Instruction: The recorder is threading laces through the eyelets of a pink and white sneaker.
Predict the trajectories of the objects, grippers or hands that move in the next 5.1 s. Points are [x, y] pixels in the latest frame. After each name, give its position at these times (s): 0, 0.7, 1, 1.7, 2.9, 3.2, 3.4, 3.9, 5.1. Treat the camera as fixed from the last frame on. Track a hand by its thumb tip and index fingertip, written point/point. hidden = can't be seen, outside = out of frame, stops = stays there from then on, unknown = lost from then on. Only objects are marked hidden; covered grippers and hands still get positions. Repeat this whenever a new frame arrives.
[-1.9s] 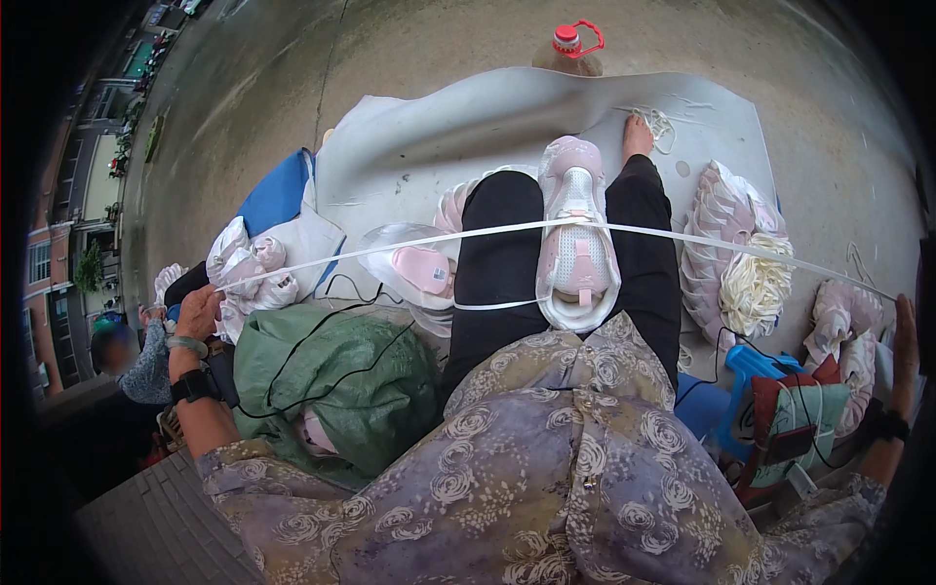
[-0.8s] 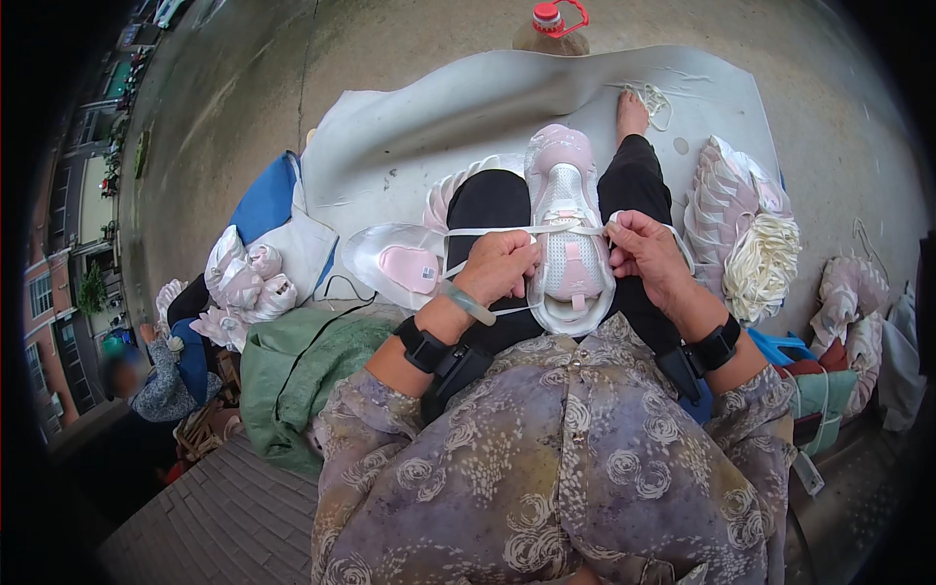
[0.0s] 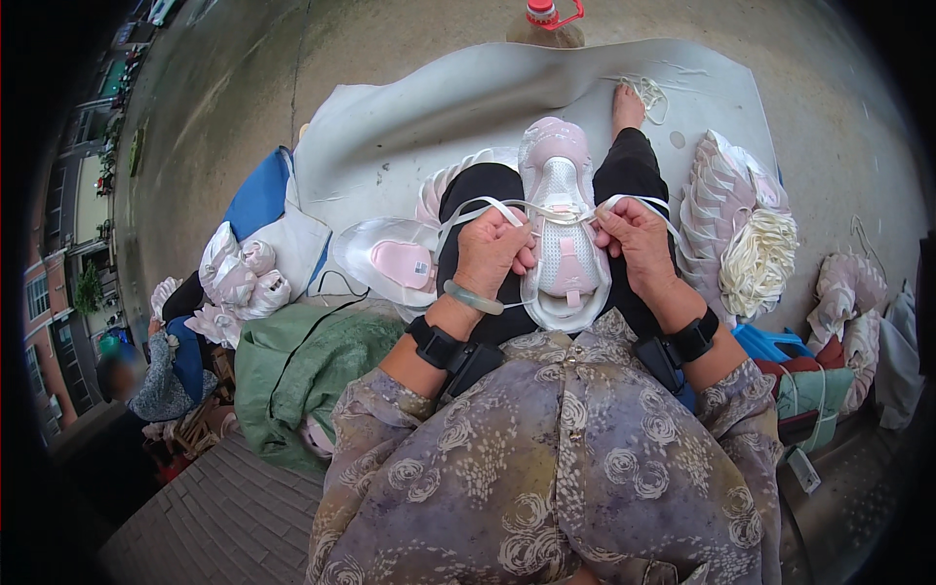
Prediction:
left hand: [529, 225]/[533, 224] [523, 224]/[524, 229] [529, 224]/[529, 230] [556, 258]/[538, 216] [547, 248]/[538, 227] [510, 207]/[510, 188] [504, 208]/[514, 196] [481, 192]/[480, 188] [530, 241]/[522, 224]
right hand: [602, 211]/[602, 220] [589, 223]/[593, 221] [587, 220]/[598, 226] [578, 232]/[580, 225] [744, 296]/[746, 297] [685, 281]/[687, 272] [638, 259]/[637, 238] [643, 262]/[636, 246] [597, 254]/[610, 238]

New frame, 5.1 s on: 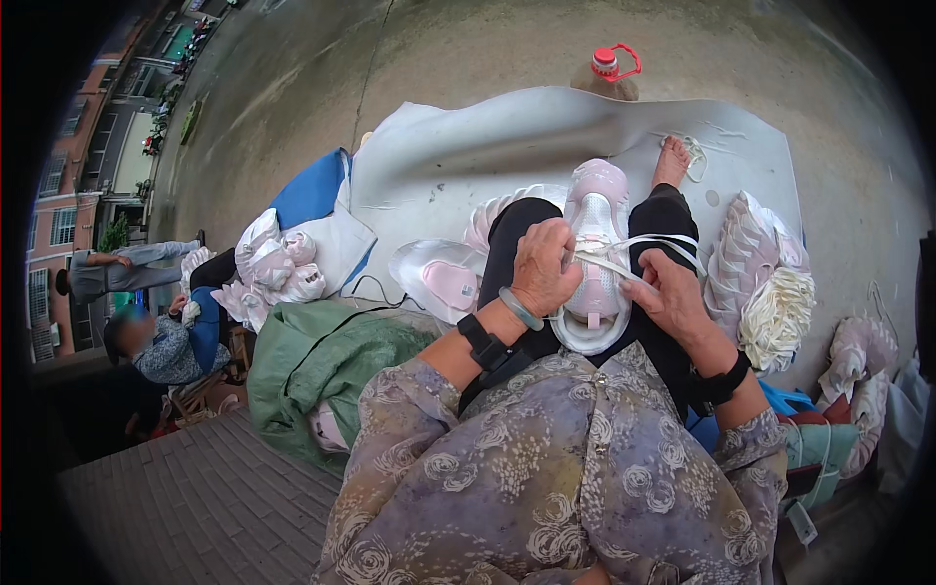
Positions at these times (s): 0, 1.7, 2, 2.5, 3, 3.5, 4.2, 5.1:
left hand: [573, 264]/[569, 247] [359, 306]/[353, 305] [529, 257]/[522, 250] [577, 268]/[567, 259] [578, 270]/[571, 265] [503, 277]/[490, 283] [474, 288]/[476, 288] [417, 265]/[420, 283]
right hand: [631, 284]/[644, 271] [616, 282]/[625, 252] [626, 246]/[631, 238] [637, 239]/[629, 254] [620, 249]/[632, 260] [632, 250]/[637, 257] [655, 288]/[657, 280] [773, 282]/[766, 301]

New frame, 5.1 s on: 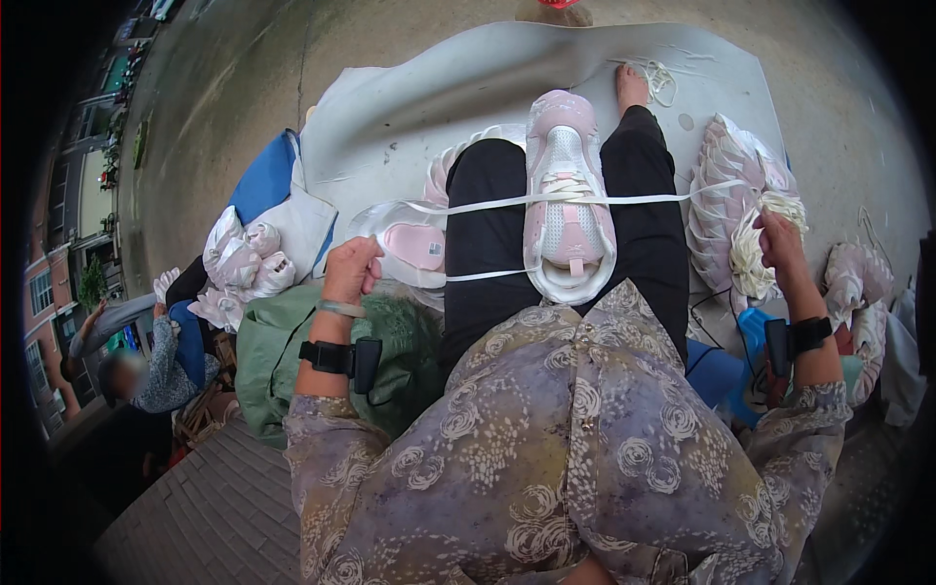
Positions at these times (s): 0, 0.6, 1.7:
left hand: [373, 236]/[380, 254] [538, 165]/[539, 181] [526, 202]/[528, 213]
right hand: [764, 208]/[758, 229] [617, 172]/[608, 174] [606, 204]/[604, 201]

